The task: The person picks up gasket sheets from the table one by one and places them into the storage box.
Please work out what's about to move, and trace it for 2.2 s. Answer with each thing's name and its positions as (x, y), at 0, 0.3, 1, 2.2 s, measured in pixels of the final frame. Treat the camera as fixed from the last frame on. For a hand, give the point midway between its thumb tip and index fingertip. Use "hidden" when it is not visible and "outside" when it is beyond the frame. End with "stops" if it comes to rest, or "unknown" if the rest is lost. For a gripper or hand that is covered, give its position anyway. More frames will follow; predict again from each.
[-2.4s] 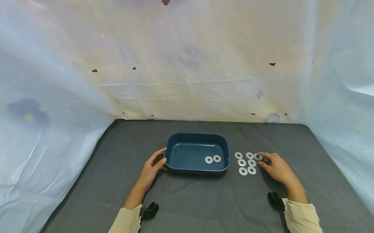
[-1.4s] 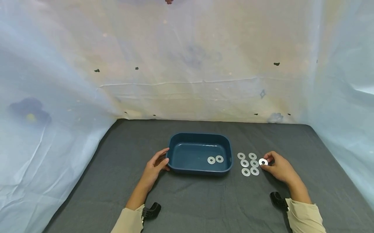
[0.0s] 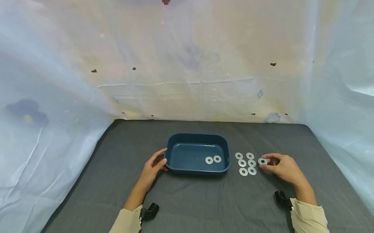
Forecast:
silver ring gasket: (263, 161) (262, 159) (260, 159) (256, 158)

